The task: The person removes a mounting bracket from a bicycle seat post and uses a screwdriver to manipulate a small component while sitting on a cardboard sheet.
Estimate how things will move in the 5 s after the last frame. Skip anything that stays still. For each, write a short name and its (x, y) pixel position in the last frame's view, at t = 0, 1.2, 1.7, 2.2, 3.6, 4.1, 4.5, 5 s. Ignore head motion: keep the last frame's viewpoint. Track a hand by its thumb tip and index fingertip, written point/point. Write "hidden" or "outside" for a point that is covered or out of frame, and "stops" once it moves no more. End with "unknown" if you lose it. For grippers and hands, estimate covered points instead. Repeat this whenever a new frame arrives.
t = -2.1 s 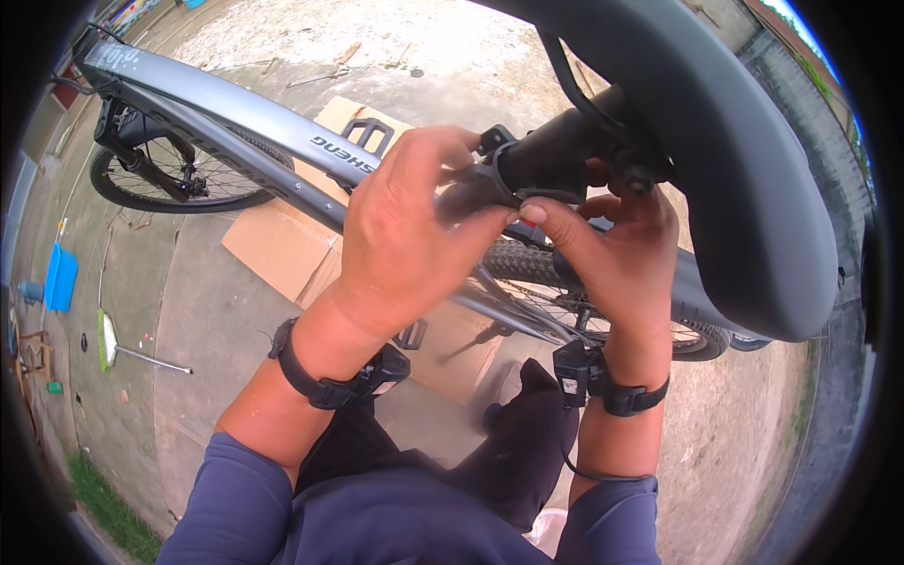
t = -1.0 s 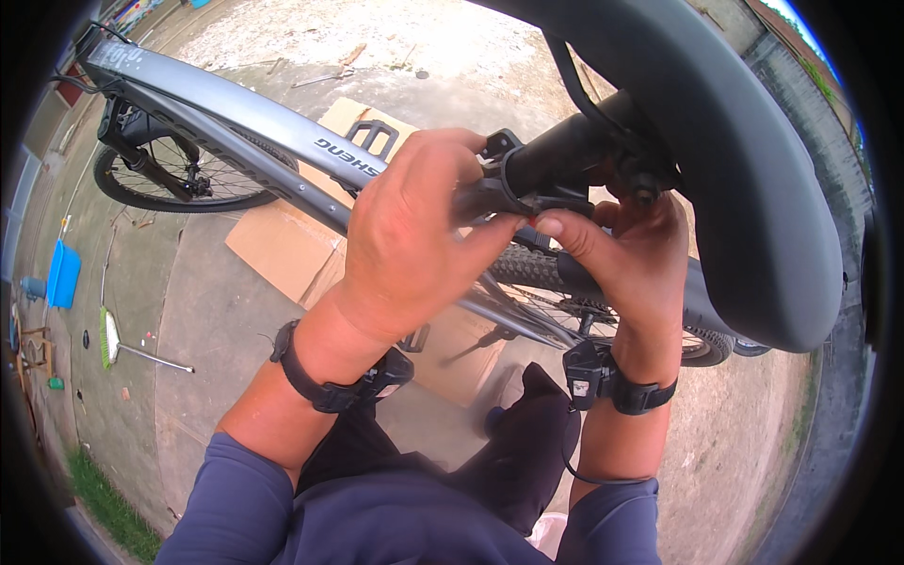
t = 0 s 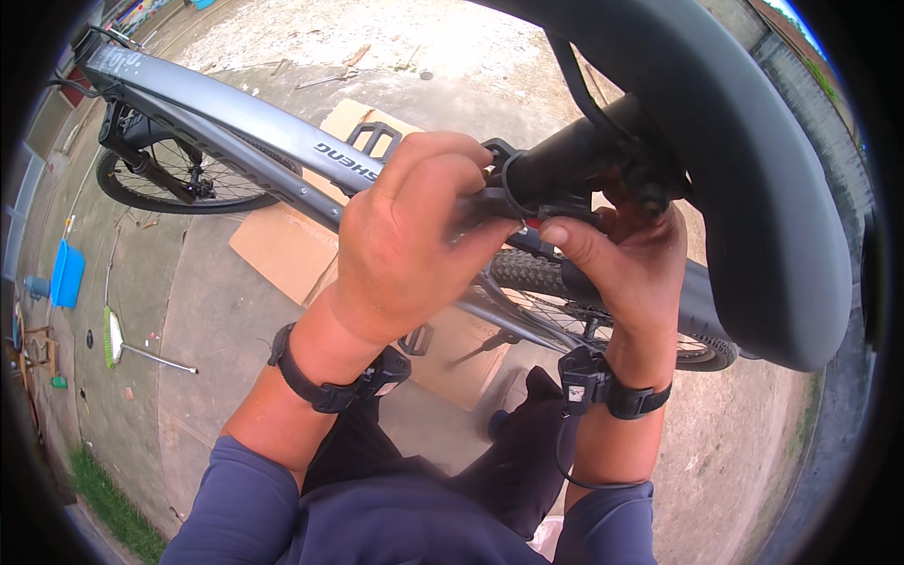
right hand: (542, 228)/(580, 153) (561, 212)/(589, 137) (557, 221)/(585, 148) (568, 218)/(595, 145) (582, 165)/(577, 167) (585, 178)/(585, 149) (556, 146)/(546, 122) (579, 166)/(571, 160)

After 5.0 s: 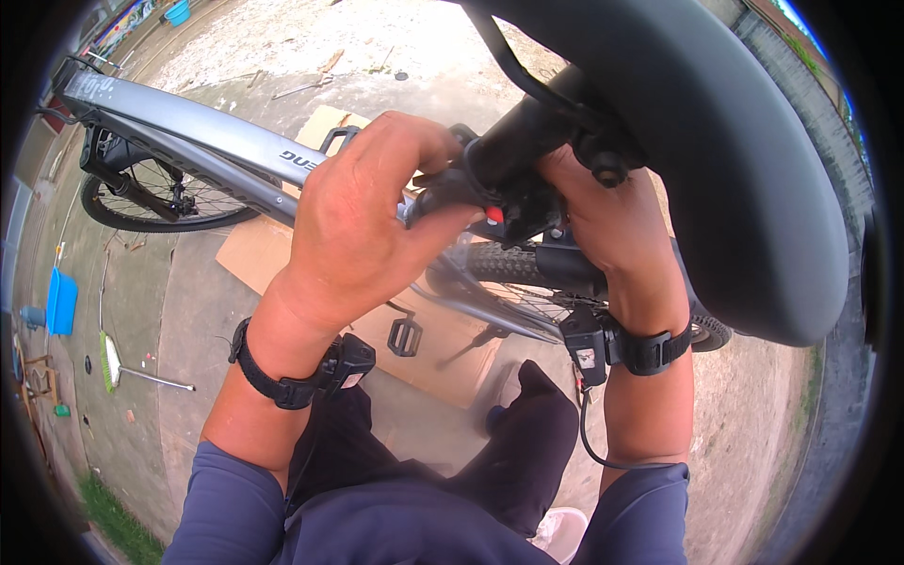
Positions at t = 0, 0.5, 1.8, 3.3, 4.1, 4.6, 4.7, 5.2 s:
left hand: (453, 205)/(429, 172) (453, 204)/(446, 161) (453, 209)/(432, 173) (454, 211)/(433, 188) stops
right hand: (543, 150)/(535, 145) (517, 230)/(539, 161) (519, 193)/(535, 181) (506, 202)/(519, 184) (500, 207)/(518, 154) (509, 211)/(524, 138) (511, 209)/(527, 136) (529, 191)/(523, 150)

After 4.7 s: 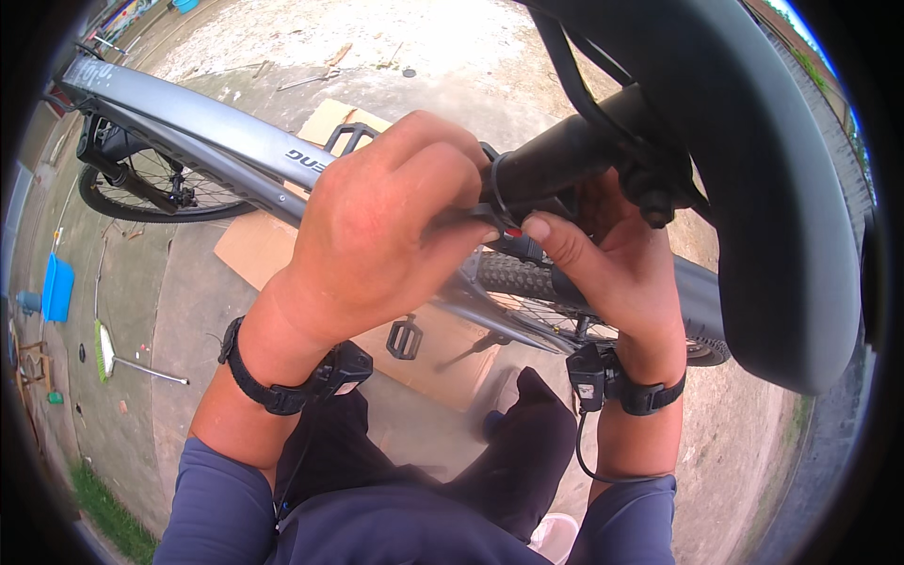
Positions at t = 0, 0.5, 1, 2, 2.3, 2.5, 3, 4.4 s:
black plastic clamp bracket: (503, 199) (500, 201) (506, 200) (482, 201) (481, 202) (484, 203) (478, 205) (492, 200)
left hand: (474, 229)/(451, 201) (469, 226)/(447, 202) (471, 226)/(453, 203) (457, 219)/(443, 188) (457, 219)/(442, 187) (460, 219)/(445, 189) (454, 220)/(442, 191) (462, 224)/(453, 191)
right hand: (531, 224)/(550, 147) (553, 207)/(545, 162) (564, 186)/(549, 181) (574, 202)/(522, 190) (576, 206)/(524, 188) (569, 201)/(521, 180) (534, 189)/(508, 160) (529, 214)/(514, 164)

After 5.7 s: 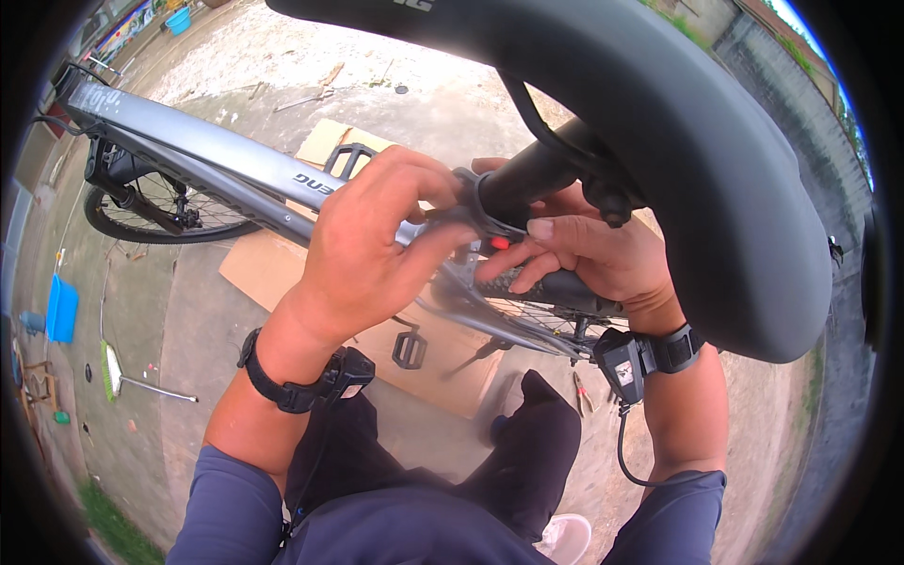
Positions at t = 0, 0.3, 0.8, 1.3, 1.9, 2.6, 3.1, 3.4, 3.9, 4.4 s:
black plastic clamp bracket: (483, 215) (483, 216) (482, 215) (479, 213) (484, 207) (484, 207) (491, 211) (490, 213) (465, 209) (467, 207)
left hand: (461, 232)/(442, 207) (462, 230)/(444, 207) (460, 233)/(442, 206) (465, 237)/(439, 218) (479, 237)/(453, 219) (472, 234)/(462, 205) (470, 233)/(457, 179) (468, 233)/(467, 177) (447, 220)/(451, 153) (443, 204)/(444, 159)
right hand: (533, 227)/(489, 173) (528, 224)/(488, 177) (529, 220)/(493, 178) (519, 222)/(495, 178) (498, 222)/(489, 176) (512, 227)/(490, 179) (500, 240)/(490, 181) (499, 244)/(497, 174) (476, 239)/(481, 166) (488, 232)/(490, 155)

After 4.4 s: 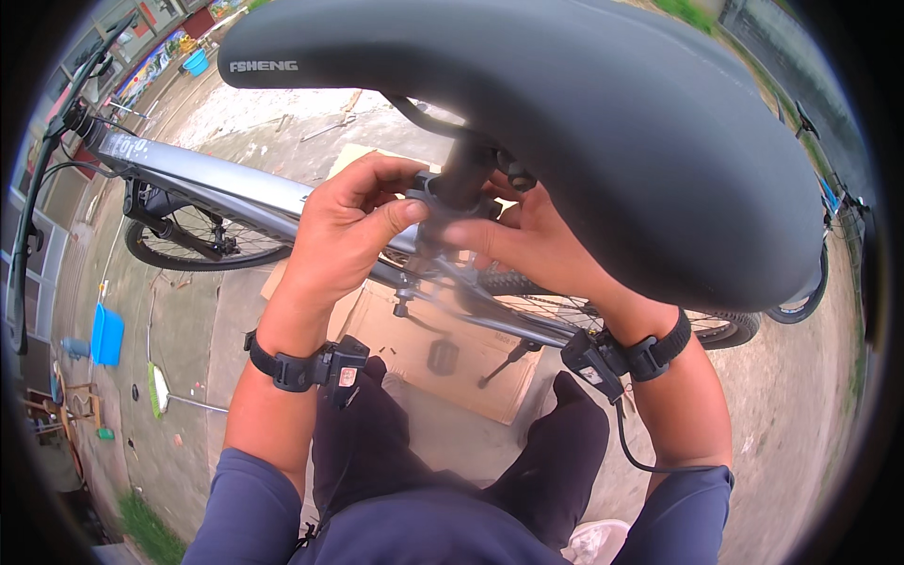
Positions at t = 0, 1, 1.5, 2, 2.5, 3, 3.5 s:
left hand: (424, 207)/(423, 166) (434, 226)/(431, 190) (433, 226)/(431, 193) (444, 229)/(432, 190) (438, 222)/(433, 195) (442, 222)/(436, 199) (422, 216)/(421, 180)
right hand: (460, 225)/(462, 156) (463, 227)/(465, 183) (485, 224)/(479, 193) (464, 221)/(477, 188) (481, 232)/(487, 190) (467, 226)/(473, 181) (474, 237)/(481, 184)

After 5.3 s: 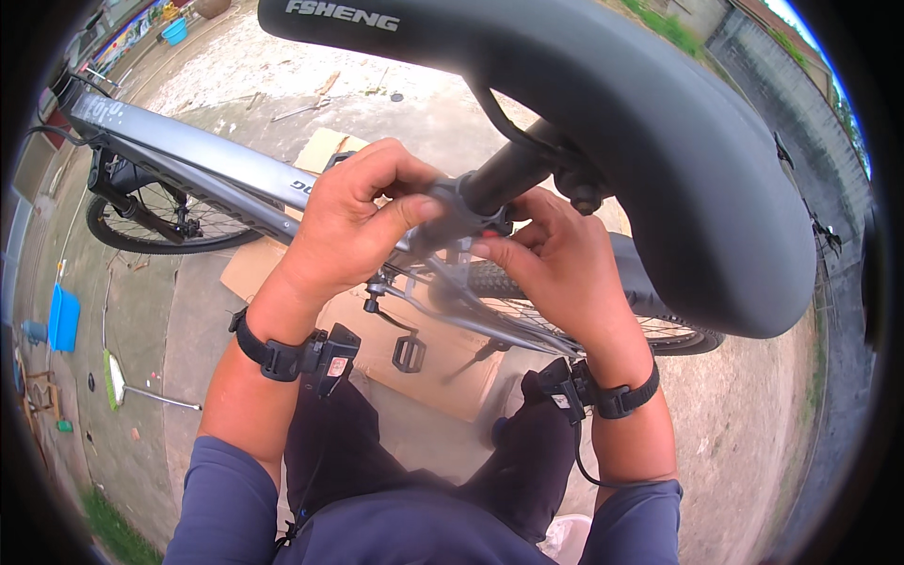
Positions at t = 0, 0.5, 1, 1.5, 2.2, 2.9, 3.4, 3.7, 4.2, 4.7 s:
left hand: (429, 207)/(433, 190) (429, 208)/(432, 189) (431, 207)/(433, 187) (436, 216)/(443, 191) (438, 214)/(444, 190) (434, 217)/(440, 195) (433, 221)/(442, 182) (430, 226)/(440, 183) (432, 203)/(445, 176) (440, 203)/(439, 185)
right hand: (478, 245)/(491, 200) (484, 240)/(494, 196) (447, 235)/(473, 193) (457, 233)/(484, 184) (462, 231)/(484, 181) (462, 229)/(479, 192) (459, 234)/(483, 180) (461, 234)/(483, 181) (462, 230)/(478, 193) (457, 233)/(481, 179)

